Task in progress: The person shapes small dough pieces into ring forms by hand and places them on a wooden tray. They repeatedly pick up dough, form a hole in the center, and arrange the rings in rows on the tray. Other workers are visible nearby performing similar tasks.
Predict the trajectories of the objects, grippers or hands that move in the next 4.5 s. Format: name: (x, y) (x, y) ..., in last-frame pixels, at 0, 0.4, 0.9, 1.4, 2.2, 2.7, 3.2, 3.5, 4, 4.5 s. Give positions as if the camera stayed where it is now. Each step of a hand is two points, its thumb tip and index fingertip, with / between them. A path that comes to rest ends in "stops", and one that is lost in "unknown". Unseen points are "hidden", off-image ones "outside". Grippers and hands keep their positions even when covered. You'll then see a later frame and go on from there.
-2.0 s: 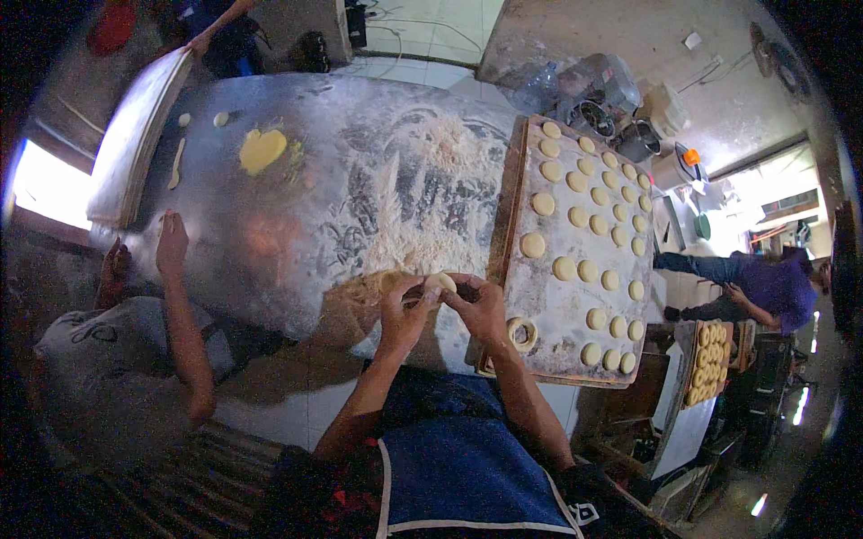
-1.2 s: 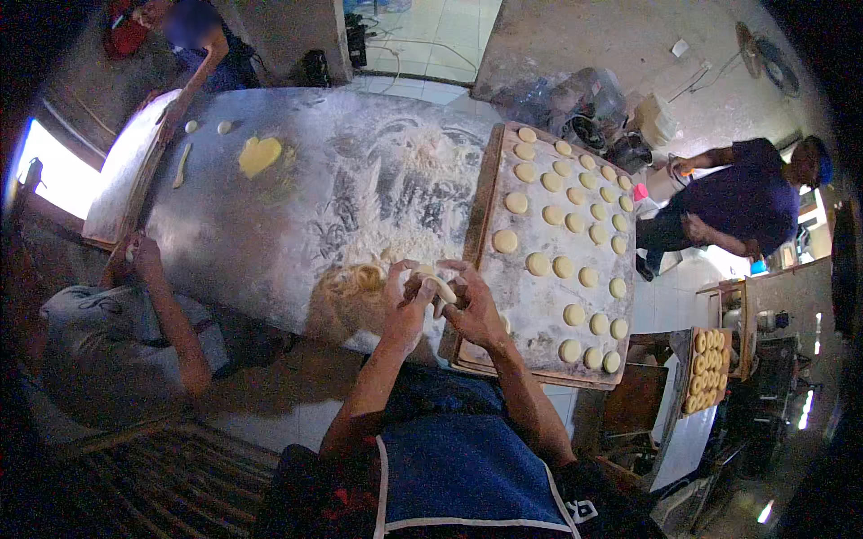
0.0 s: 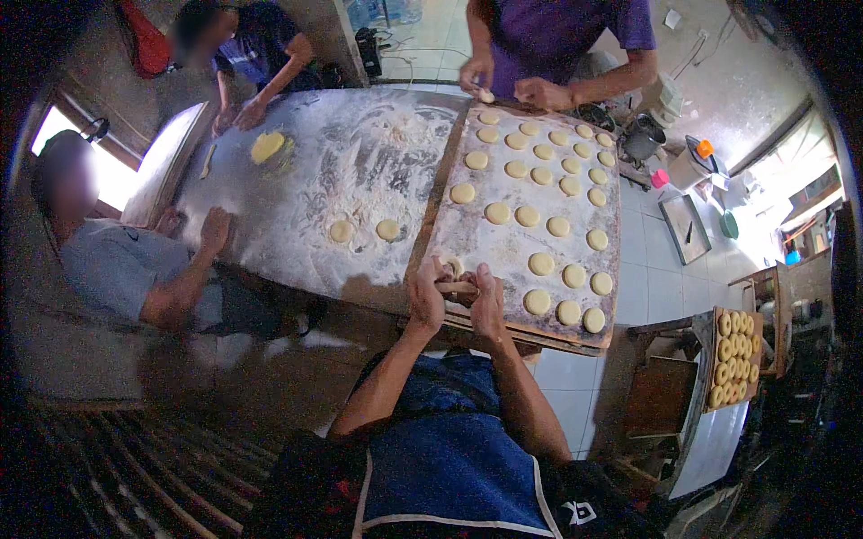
dough piece: (456, 287) (450, 278) (456, 220) (448, 233) (442, 228) stops
dough piece: (537, 302) (537, 302) (537, 302) (536, 298) (387, 210) (391, 213) (418, 213) (429, 229) (451, 262) (471, 299)
left hand: (432, 262)/(443, 274) (443, 265)/(446, 264) (438, 209)/(431, 204) (442, 226)/(434, 212) (378, 216)/(375, 210) (393, 212)/(387, 199) (400, 202)/(400, 199) (411, 207)/(421, 219) (433, 234)/(440, 226) (455, 266)/(466, 271)
right hand: (478, 262)/(450, 284) (455, 269)/(448, 289) (460, 237)/(470, 229) (535, 302)/(545, 288) (411, 220)/(419, 211) (404, 227)/(409, 204) (430, 197)/(419, 219) (438, 210)/(429, 236) (466, 243)/(458, 259) (479, 292)/(478, 297)

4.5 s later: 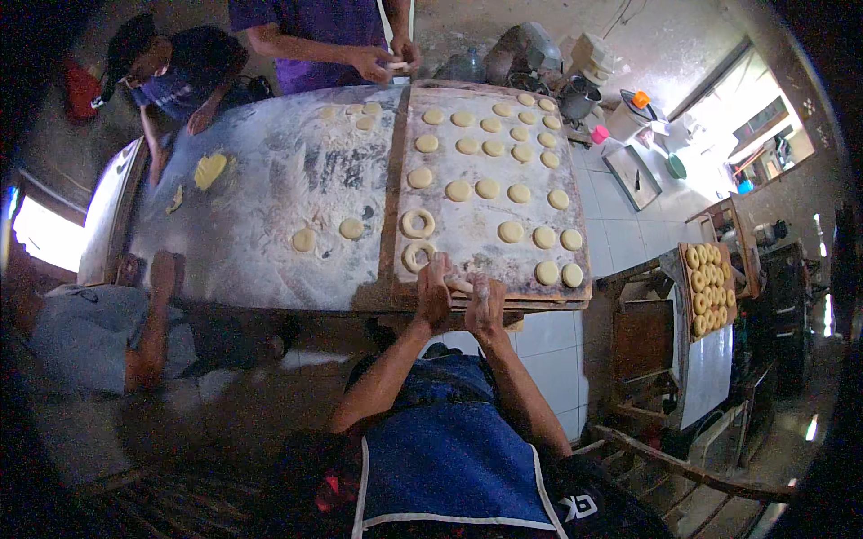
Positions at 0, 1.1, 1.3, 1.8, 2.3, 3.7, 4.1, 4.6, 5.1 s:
dough piece: (460, 287) (463, 265) stops
dough piece: (510, 230) (511, 241) (405, 247) (349, 246) (352, 233) (437, 244) (466, 221) (464, 227) (461, 226)
dough piece: (546, 272) (546, 272) (546, 272) (546, 272) (546, 272) (546, 272) (546, 272) (548, 270) (391, 249)
left hand: (437, 258)/(447, 261) (418, 295)/(417, 273) (357, 277)/(353, 260) (346, 256)/(338, 244) (358, 246)/(347, 226) (419, 220)/(431, 235) (445, 204)/(440, 196) (455, 221)/(446, 206) (280, 226)/(276, 223)
right hand: (469, 278)/(465, 284) (502, 244)/(511, 236) (412, 255)/(415, 241) (365, 256)/(372, 242) (363, 234)/(364, 218) (440, 231)/(441, 251) (470, 230)/(473, 228) (541, 278)/(548, 260) (397, 265)/(398, 250)

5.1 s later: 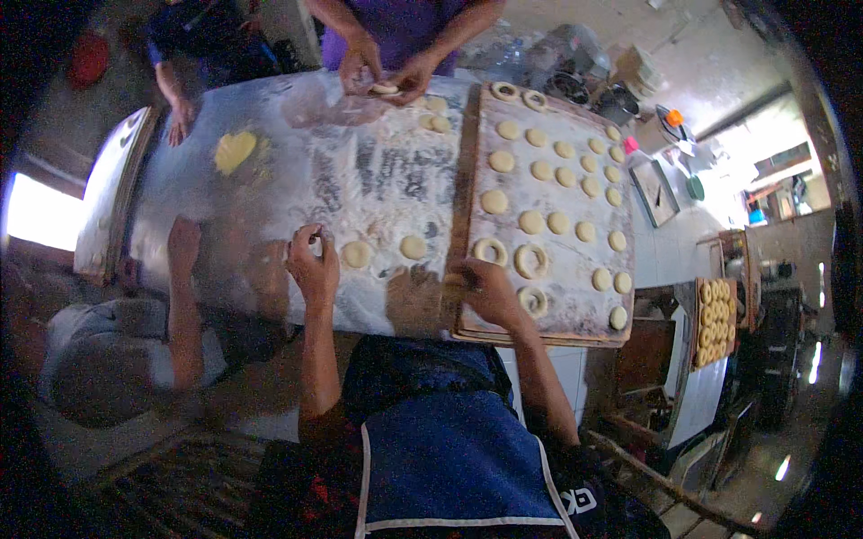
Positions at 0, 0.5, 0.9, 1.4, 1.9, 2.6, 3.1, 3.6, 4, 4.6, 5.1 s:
dough piece: (458, 276) (392, 264) (407, 255) (459, 255) (507, 283) (570, 321) (569, 311) stops
dough piece: (601, 279) (601, 279) (601, 279) (601, 279) (601, 279) (601, 279) (601, 279) (560, 280) (388, 278) (402, 275) (460, 263)
left hand: (329, 234)/(323, 229) (390, 264)/(383, 255) (409, 253)/(403, 242) (438, 243)/(438, 238) (493, 251)/(502, 254) (562, 296)/(552, 288) (558, 302)/(556, 286) (395, 279)/(387, 271) (346, 293)/(338, 284) (401, 272)/(396, 257) (438, 253)/(433, 243)
right hand: (460, 292)/(461, 274) (407, 273)/(412, 261) (415, 268)/(423, 241) (484, 233)/(462, 248) (530, 263)/(504, 274) (583, 316)/(560, 317) (588, 311)/(607, 290) (552, 284)/(557, 274) (393, 278)/(397, 261) (405, 283)/(415, 252) (479, 250)/(463, 257)

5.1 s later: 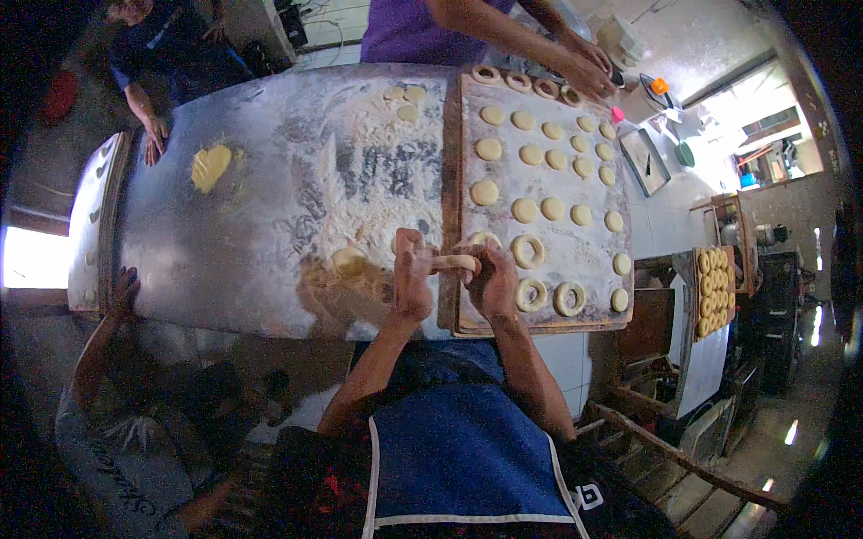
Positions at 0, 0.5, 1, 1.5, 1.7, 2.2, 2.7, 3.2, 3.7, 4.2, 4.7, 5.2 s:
dough piece: (454, 263) (521, 276) (570, 291) (574, 255) stops
dough piece: (619, 300) (619, 300) (619, 300) (619, 300) (616, 295) (591, 291) (398, 227) (413, 239) (442, 243) (507, 268) (569, 293) (605, 315)
left hand: (431, 254)/(424, 244) (509, 246)/(514, 262) (566, 264)/(554, 270) (562, 237)/(553, 222) (563, 246)/(557, 229) (469, 258)/(465, 248) (371, 270)/(365, 266) (409, 241)/(407, 239) (440, 262)/(432, 228) (486, 242)/(492, 240) (552, 271)/(543, 273) (601, 299)/(588, 294)
right hand: (473, 247)/(457, 255) (544, 255)/(515, 271) (591, 279)/(566, 288) (578, 270)/(591, 250) (602, 291)/(619, 273) (585, 288)/(594, 283) (403, 218)/(411, 203) (414, 248)/(429, 228) (467, 221)/(456, 224) (524, 243)/(507, 267) (592, 283)/(567, 293) (621, 312)/(598, 318)

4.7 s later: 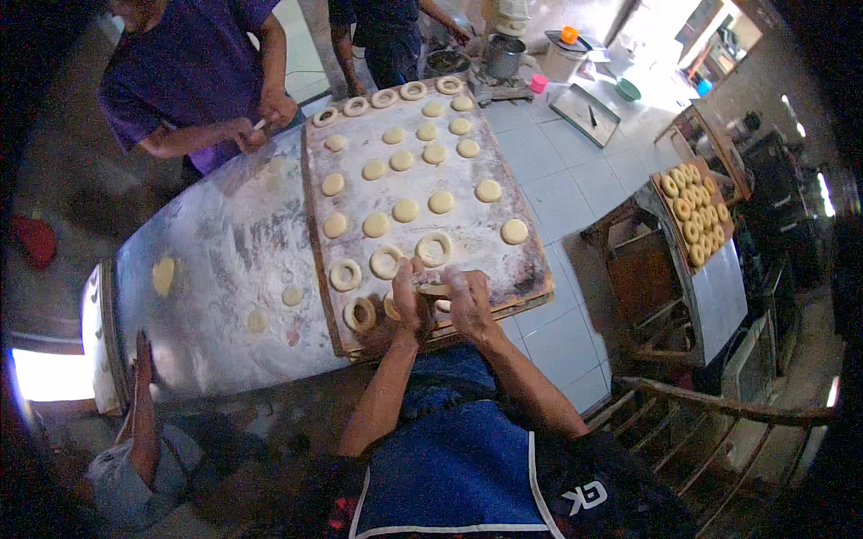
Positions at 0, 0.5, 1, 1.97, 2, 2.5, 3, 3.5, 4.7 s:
dough piece: (433, 288) (486, 297) (497, 283) stops
dough piece: (514, 230) (514, 230) (514, 230) (293, 330) (295, 329) (280, 328) (311, 315) (364, 284) (532, 273)
left hand: (423, 272)/(423, 276) (484, 280)/(476, 280) (485, 265)/(476, 252) (250, 349)/(245, 347) (255, 348)/(249, 345) (282, 328)/(281, 318) (300, 302)/(300, 289) (348, 261)/(364, 265) (518, 245)/(510, 242)
right hand: (442, 271)/(436, 288) (498, 287)/(493, 302) (511, 292)/(528, 266) (295, 321)/(294, 312) (296, 323)/(296, 314) (288, 337)/(290, 311) (314, 290)/(316, 306) (368, 267)/(373, 289) (537, 284)/(556, 269)

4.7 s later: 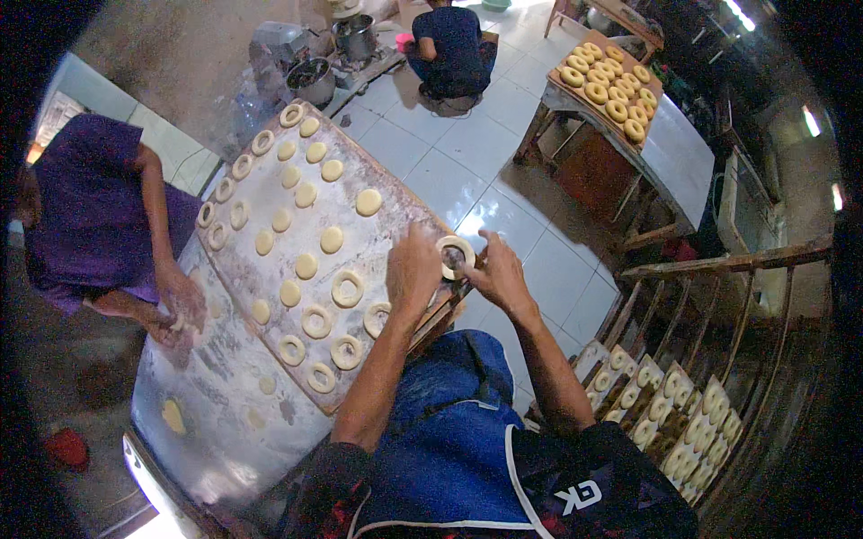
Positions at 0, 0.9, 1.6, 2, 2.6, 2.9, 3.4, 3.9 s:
dough piece: (267, 384) (258, 391) (264, 413) (252, 408) (273, 352) (307, 318) (369, 273) (372, 250)
left hand: (427, 236)/(420, 234) (273, 387)/(259, 377) (268, 410)/(250, 403) (260, 404)/(253, 388) (262, 343)/(276, 332) (294, 303)/(306, 300) (348, 261)/(343, 257) (368, 248)/(357, 247)
right hand: (463, 264)/(478, 237) (398, 311)/(393, 292) (276, 414)/(262, 391) (255, 392)/(276, 396) (278, 336)/(301, 349) (299, 302)/(326, 318) (364, 276)/(371, 270) (398, 224)/(398, 197)

